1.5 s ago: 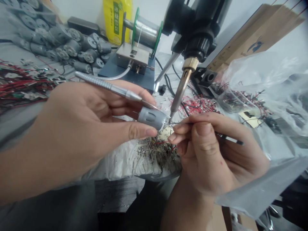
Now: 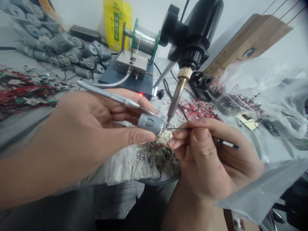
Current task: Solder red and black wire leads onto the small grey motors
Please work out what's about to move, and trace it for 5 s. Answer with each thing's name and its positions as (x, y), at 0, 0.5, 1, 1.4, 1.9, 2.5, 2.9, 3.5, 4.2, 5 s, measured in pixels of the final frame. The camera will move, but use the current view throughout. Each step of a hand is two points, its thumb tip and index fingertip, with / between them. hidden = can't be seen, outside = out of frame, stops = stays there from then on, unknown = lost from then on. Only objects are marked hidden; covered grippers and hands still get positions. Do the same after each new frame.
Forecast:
green circuit board with red and black leads: (216, 139) (217, 140) (224, 140) (224, 139) (224, 141) (226, 142) (227, 142) (226, 142) (224, 142) (223, 143)
left hand: (158, 134)/(150, 115) (152, 129)/(144, 111) (159, 135)/(150, 115) (153, 129)/(149, 113) (156, 130)/(148, 110) (155, 131)/(152, 111) (157, 132)/(152, 112) (158, 132)/(154, 112) (157, 132)/(155, 112) (155, 133)/(154, 114)
right hand: (191, 126)/(194, 121) (193, 126)/(198, 122) (198, 128)/(206, 122) (196, 129)/(203, 121) (192, 129)/(202, 120) (196, 128)/(202, 120) (197, 128)/(206, 119) (197, 126)/(202, 119) (195, 128)/(198, 120) (192, 128)/(201, 120)

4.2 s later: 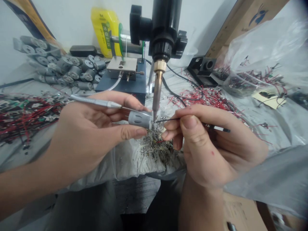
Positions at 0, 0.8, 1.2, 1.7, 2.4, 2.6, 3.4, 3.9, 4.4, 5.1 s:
green circuit board with red and black leads: (209, 126) (207, 127) (206, 126) (206, 126) (205, 126) (205, 125) (204, 125) (200, 123) (204, 128) (221, 120)
left hand: (151, 127)/(142, 109) (149, 129)/(141, 110) (150, 128)/(142, 110) (150, 128)/(141, 108) (150, 127)/(139, 110) (152, 128)/(141, 110) (149, 128)/(138, 111) (150, 128)/(138, 110) (149, 128)/(136, 112) (154, 129)/(143, 112)
right hand: (182, 117)/(180, 109) (179, 118)/(182, 109) (177, 117)/(181, 109) (179, 118)/(180, 109) (177, 118)/(181, 107) (177, 118)/(180, 107) (177, 118)/(180, 105) (174, 119)/(177, 108) (173, 123)/(173, 105) (180, 114)/(181, 119)

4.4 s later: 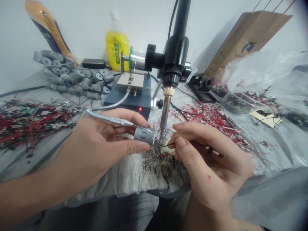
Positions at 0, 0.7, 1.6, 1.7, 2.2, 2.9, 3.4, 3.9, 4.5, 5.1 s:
green circuit board with red and black leads: (208, 149) (224, 143) (219, 138) (223, 140) (223, 141) (224, 143) (223, 144) (222, 144) (219, 144) (218, 143)
left hand: (154, 143)/(142, 127) (158, 144)/(149, 127) (151, 143)/(140, 125) (145, 143)/(137, 125) (144, 147)/(140, 123) (140, 146)/(140, 126) (147, 143)/(146, 123) (144, 144)/(145, 123) (154, 143)/(143, 122) (154, 142)/(142, 122)
right hand: (177, 141)/(179, 124) (184, 133)/(185, 138) (182, 134)/(184, 136) (183, 134)/(184, 137) (179, 142)/(180, 140) (177, 140)/(181, 139) (179, 138)/(180, 138) (178, 136)/(178, 137) (176, 140)/(174, 141) (174, 138)/(174, 141)

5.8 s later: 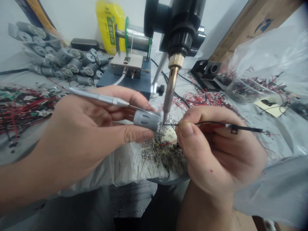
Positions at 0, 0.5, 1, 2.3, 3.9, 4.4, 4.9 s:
small grey motor: (146, 120) (146, 121) (145, 122) (145, 123) (145, 126) (139, 123) (154, 119)
green circuit board with red and black leads: (237, 128) (235, 129) (228, 127) (215, 130) (207, 150) (224, 133) (210, 141)
left hand: (155, 130)/(139, 108) (146, 129)/(140, 109) (154, 132)/(146, 111) (147, 135)/(142, 118) (151, 136)/(143, 117) (148, 131)/(140, 115) (160, 116)/(152, 109)
right hand: (175, 123)/(179, 128) (178, 124)/(177, 129) (175, 127)/(176, 130) (176, 130)/(176, 131) (188, 147)/(178, 145) (170, 139)/(165, 141) (185, 145)/(174, 144)

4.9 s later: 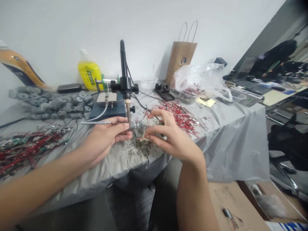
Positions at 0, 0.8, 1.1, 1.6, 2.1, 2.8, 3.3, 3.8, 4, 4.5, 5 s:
small grey motor: (130, 127) (128, 128) (127, 128) (126, 126) (126, 128) (125, 125) stops
green circuit board with red and black leads: (161, 130) (154, 125) (150, 123) (149, 120) (148, 119) (148, 119) (147, 119) (148, 122) (149, 122) (148, 123) (144, 124)
left hand: (132, 124)/(128, 122) (131, 127)/(128, 124) (129, 127)/(126, 123) (131, 127)/(127, 122) (130, 128)/(127, 123) (128, 129)/(126, 121) (130, 128)/(127, 120) (129, 130)/(126, 121) stops
right hand: (149, 136)/(145, 138) (155, 115)/(152, 114) (156, 113)/(151, 113) (149, 123)/(144, 120) (149, 123)/(145, 121) (150, 118)/(145, 116) (147, 118)/(145, 118) (152, 123)/(149, 127) (151, 125)/(153, 138) (151, 125)/(145, 126) (148, 122)/(143, 126)

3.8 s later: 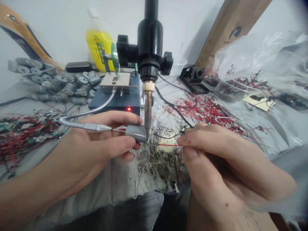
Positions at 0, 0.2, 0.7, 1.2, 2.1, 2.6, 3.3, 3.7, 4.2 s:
green circuit board with red and black leads: (184, 136) (183, 136) (182, 136) (175, 140) (175, 140) (175, 140) (172, 142) (170, 142) (171, 138)
left hand: (143, 144)/(139, 124) (143, 144)/(139, 124) (141, 143)/(138, 121) (139, 142)/(138, 122) (139, 141)/(139, 122) (144, 142)/(138, 125) (139, 144)/(137, 126) (141, 143)/(137, 126) (140, 138)/(136, 120)
right hand: (190, 140)/(188, 152) (188, 144)/(191, 173) (186, 140)/(177, 145) (182, 138)/(174, 147) unknown

